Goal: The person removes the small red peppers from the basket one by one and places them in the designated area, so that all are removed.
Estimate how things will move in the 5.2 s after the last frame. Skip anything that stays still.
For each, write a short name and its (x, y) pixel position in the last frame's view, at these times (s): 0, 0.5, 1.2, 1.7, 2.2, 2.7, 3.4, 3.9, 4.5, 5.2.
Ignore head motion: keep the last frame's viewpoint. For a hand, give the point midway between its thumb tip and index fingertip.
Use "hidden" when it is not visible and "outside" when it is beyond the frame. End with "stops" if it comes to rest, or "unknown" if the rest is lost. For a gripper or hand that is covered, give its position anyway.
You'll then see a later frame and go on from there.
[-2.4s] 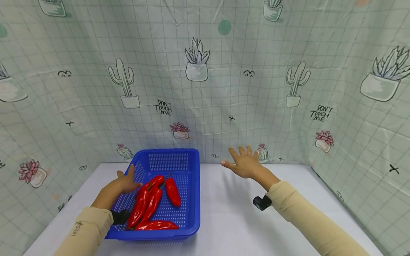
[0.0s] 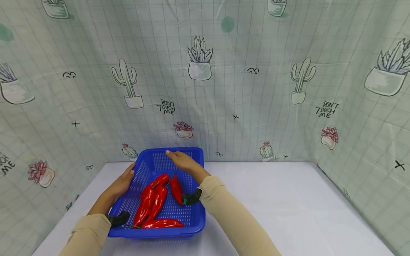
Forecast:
small red pepper: (177, 191) (177, 191) (177, 191) (175, 192) (175, 193) (172, 189) (167, 178) (175, 168) (192, 157) (208, 160)
right hand: (173, 152) (171, 160) (172, 175) (172, 176) (173, 182) (171, 177) (166, 169) (174, 160) (192, 148) (207, 150)

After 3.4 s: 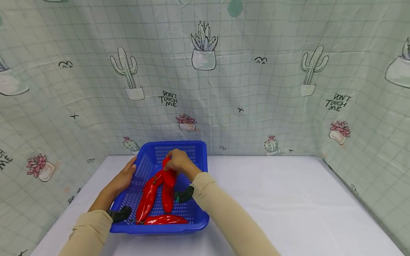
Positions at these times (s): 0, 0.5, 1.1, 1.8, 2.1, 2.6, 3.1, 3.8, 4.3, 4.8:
small red pepper: (170, 173) (177, 163) (196, 151) (212, 154) (214, 158) (221, 170) (221, 179) (223, 183) stops
right hand: (169, 163) (176, 154) (195, 142) (211, 144) (214, 148) (219, 160) (220, 169) (221, 172) (228, 171) (231, 156)

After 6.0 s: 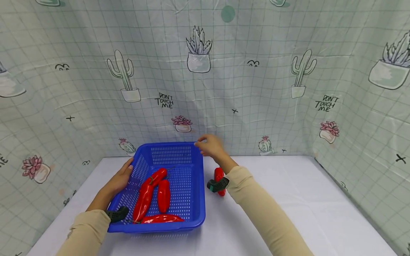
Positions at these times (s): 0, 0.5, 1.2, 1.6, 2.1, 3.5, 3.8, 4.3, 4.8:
small red pepper: (163, 196) (163, 196) (163, 196) (163, 196) (163, 196) (165, 195) (163, 193) (161, 185) (160, 175)
right hand: (198, 143) (182, 149) (171, 157) (163, 159) (161, 170) (161, 185) (159, 177) (161, 174) (159, 167)

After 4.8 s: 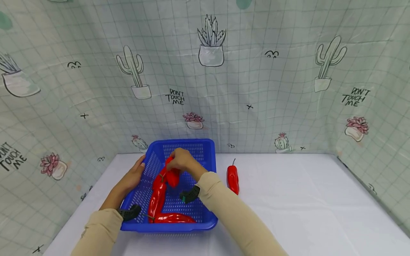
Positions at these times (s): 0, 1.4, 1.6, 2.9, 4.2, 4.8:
small red pepper: (172, 174) (187, 149) (193, 147) (226, 149) (243, 170) (245, 175)
right hand: (171, 165) (185, 138) (190, 136) (224, 138) (241, 158) (243, 165)

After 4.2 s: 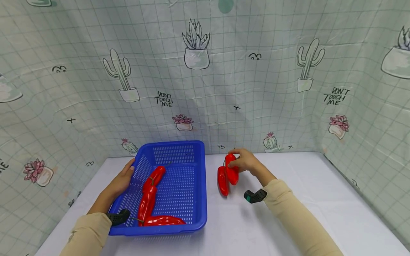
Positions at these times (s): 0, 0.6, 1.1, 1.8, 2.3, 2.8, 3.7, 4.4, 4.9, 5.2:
small red pepper: (232, 169) (235, 175) (234, 178) stops
right hand: (230, 158) (232, 165) (233, 168) (234, 170) (233, 169) (234, 169) (236, 170) (236, 161) (225, 153) (223, 150)

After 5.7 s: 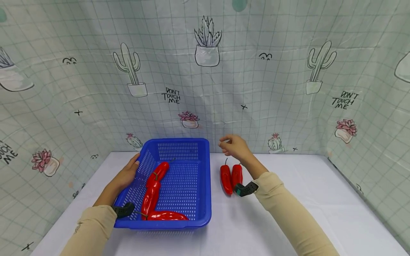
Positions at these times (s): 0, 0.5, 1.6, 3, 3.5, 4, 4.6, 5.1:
right hand: (221, 142) (206, 135) (187, 137) (172, 149) (168, 152) (168, 158) (167, 161) (160, 163)

